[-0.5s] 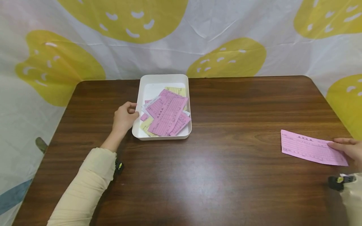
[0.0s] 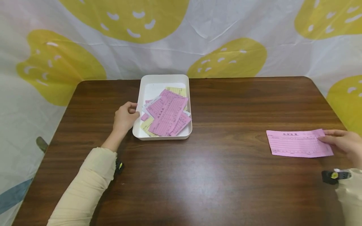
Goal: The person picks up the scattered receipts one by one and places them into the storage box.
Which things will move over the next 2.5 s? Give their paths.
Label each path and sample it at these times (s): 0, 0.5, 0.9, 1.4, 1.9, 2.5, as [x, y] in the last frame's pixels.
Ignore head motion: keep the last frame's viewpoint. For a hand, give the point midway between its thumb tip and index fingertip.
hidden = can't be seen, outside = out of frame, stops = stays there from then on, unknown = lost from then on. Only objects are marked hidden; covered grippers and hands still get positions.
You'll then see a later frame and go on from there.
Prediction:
pink paper receipt: hidden [276, 116] [246, 101] [209, 105] [195, 112] hidden

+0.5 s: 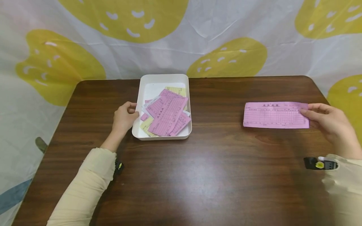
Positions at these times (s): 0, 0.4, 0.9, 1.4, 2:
pink paper receipt: [276, 116] [246, 101] [209, 105] [195, 112] hidden
right hand: [295, 109] [269, 96] [229, 96] [213, 100] unknown

